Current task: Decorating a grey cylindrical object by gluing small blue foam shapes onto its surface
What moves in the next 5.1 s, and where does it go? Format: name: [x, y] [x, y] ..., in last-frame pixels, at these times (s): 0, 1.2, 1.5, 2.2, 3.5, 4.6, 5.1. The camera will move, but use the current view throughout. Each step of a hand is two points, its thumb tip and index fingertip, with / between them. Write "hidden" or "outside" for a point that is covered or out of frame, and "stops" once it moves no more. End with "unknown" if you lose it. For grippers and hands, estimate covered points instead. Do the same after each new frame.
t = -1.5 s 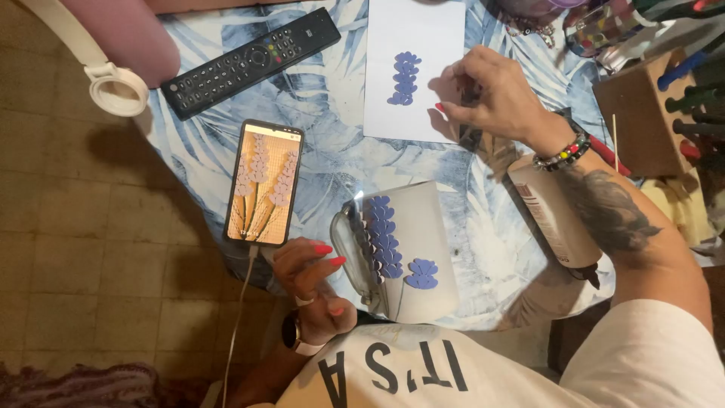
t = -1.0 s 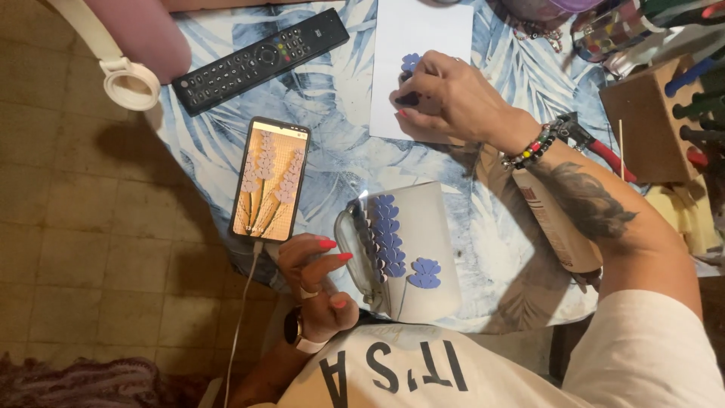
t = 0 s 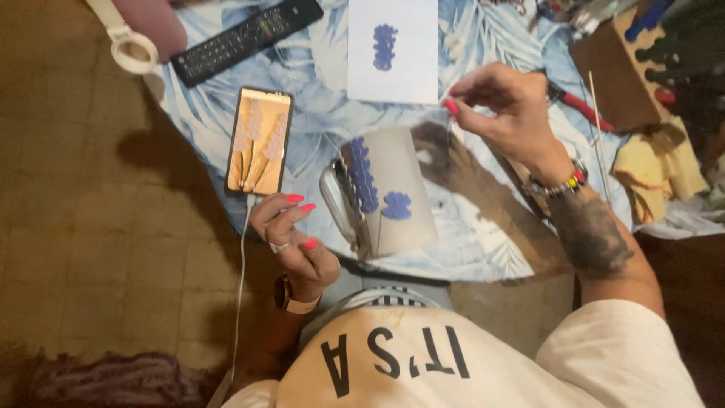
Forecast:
white glue bottle: [523, 181] [523, 181] [523, 181] [687, 265] [614, 167] [524, 166] [524, 166]
small blue foam petal: [445, 100] [467, 294] [461, 284] [480, 270] [483, 294] [422, 260] [414, 254]
left hand: [306, 238]/[307, 211] [465, 295]/[458, 285] [462, 286]/[457, 285] [478, 274]/[463, 275] [487, 294]/[474, 299] [420, 265]/[414, 277] [411, 258]/[408, 270]
right hand: [446, 106]/[457, 93] [494, 326]/[478, 315] [501, 211]/[548, 191] [659, 301]/[661, 226] [561, 210]/[616, 171] [434, 261]/[429, 263] [428, 255]/[421, 258]

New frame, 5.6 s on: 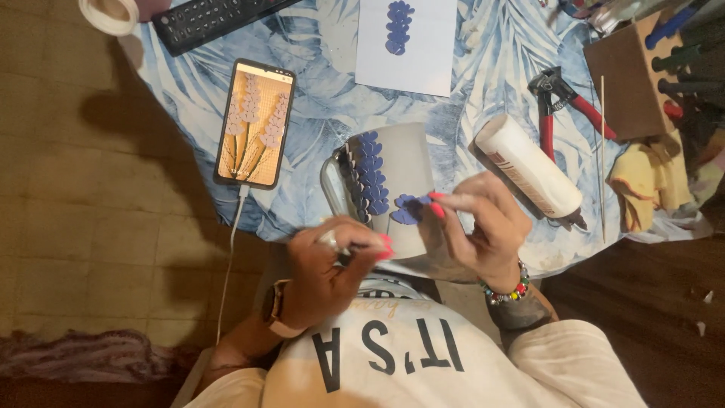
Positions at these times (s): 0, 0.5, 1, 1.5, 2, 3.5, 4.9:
small blue foam petal: [425, 199] [406, 184] stops
left hand: [386, 244]/[388, 244] [407, 266]/[396, 184] [412, 270]/[399, 182] [414, 266]/[401, 182] [414, 260]/[400, 178] [283, 162]/[269, 144] [408, 257]/[401, 173]
right hand: [439, 202]/[438, 202] [421, 184]/[417, 180] [434, 186]/[420, 182] [433, 189]/[419, 189] [429, 189]/[418, 187] [471, 179]/[443, 163] [454, 201]/[417, 186]

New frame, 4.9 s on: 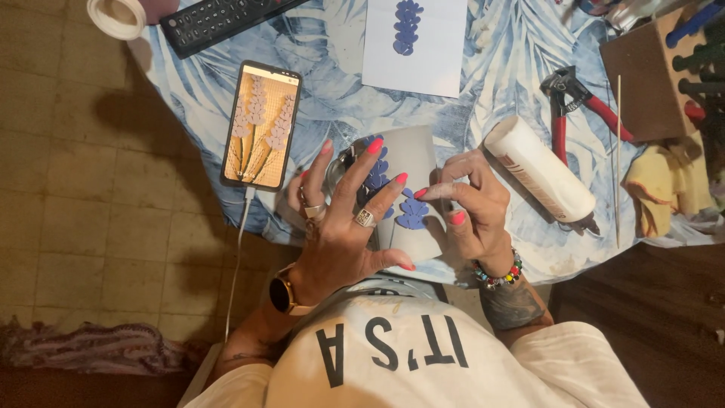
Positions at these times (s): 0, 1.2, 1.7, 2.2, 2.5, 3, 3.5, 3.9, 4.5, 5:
small blue foam petal: hidden hidden hidden hidden hidden hidden hidden hidden [423, 51] [467, 178]
left hand: [411, 270]/[405, 182] [415, 269]/[407, 182] [419, 267]/[407, 182] [413, 269]/[406, 181] [404, 278]/[398, 185] [392, 277]/[387, 183] [381, 248]/[381, 165] [382, 246]/[379, 164] [387, 283]/[391, 186] [498, 330]/[488, 280]
right hand: [457, 214]/[421, 195] [431, 250]/[418, 196] [422, 254]/[420, 196] [457, 247]/[440, 193] [524, 202]/[481, 165] [447, 69]/[441, 53] [407, 57]/[398, 36] [405, 54]/[396, 34] [431, 53]/[428, 48] [500, 322]/[492, 316]

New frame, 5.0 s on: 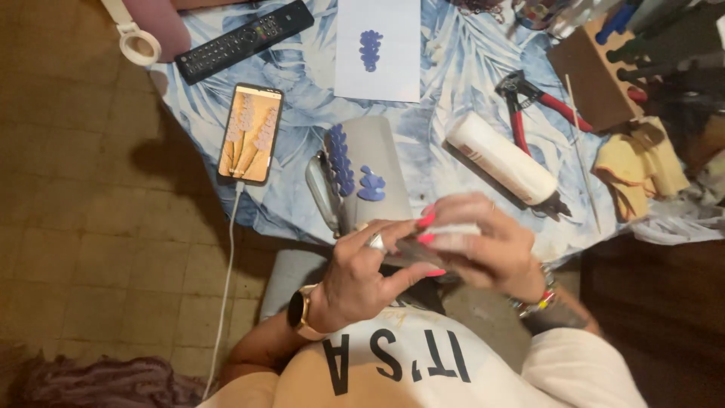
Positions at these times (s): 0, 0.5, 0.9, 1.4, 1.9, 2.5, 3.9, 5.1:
white glue bottle: [504, 161] [504, 161] [498, 158] [666, 185] [644, 220] [640, 222] [495, 160] [505, 163]
small blue foam petal: [407, 146] [458, 265] [444, 258] [444, 252] [446, 251] [444, 251] [435, 260] [422, 247]
left hand: [437, 267]/[421, 219] [452, 266]/[450, 253] [453, 271]/[435, 251] [453, 260]/[442, 239] [453, 259]/[439, 240] [454, 258]/[431, 251] [428, 258]/[435, 266] [420, 243]/[407, 257]
right hand: [434, 256]/[423, 247] [447, 267]/[466, 268] [503, 189]/[535, 167] [660, 236]/[651, 161] [600, 265]/[600, 195] [595, 262]/[608, 201] [500, 193]/[524, 158] [420, 258]/[420, 252]

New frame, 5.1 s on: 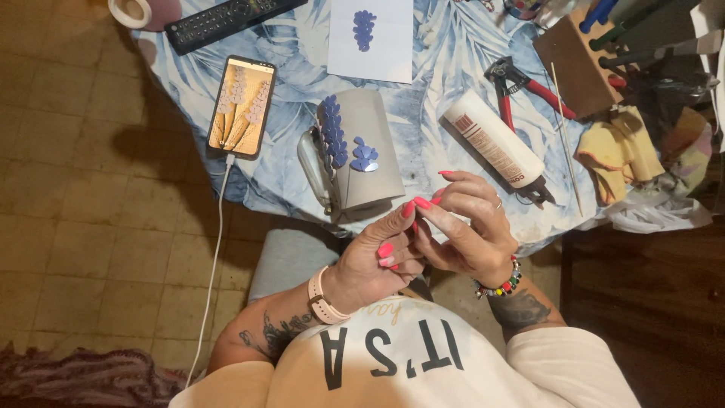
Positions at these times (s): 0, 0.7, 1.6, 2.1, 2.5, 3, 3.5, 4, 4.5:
small blue foam petal: [416, 207] [416, 205] [417, 152] [381, 131] [372, 136] [366, 135] stops
left hand: [413, 208]/[401, 220] [416, 203]/[406, 209] [317, 274]/[360, 256] [357, 234]/[340, 187] [351, 228]/[341, 174] [347, 223]/[344, 169] [349, 223]/[347, 170] [349, 218]/[346, 170] [349, 212]/[347, 166]
right hand: [415, 214]/[415, 206] [413, 208]/[415, 199] [413, 156]/[418, 137] [378, 133]/[377, 116] [372, 134]/[366, 119] [381, 129]/[367, 112] [375, 135]/[369, 121] [372, 135]/[369, 124] [369, 134]/[368, 122]

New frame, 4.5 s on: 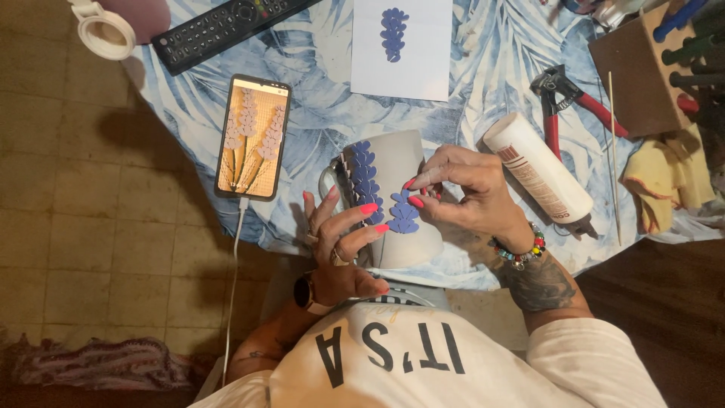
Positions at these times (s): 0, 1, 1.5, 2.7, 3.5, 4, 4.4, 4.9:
left hand: [390, 293]/[385, 231] [386, 295]/[378, 232] [387, 297]/[380, 232] [359, 287]/[362, 234] stops
right hand: [412, 199]/[412, 185] [415, 202]/[411, 200] [420, 202]/[414, 198] [393, 67]/[388, 52] [395, 68]/[396, 51] [398, 69]/[398, 56] [396, 57]/[392, 49] [375, 55]/[396, 53]

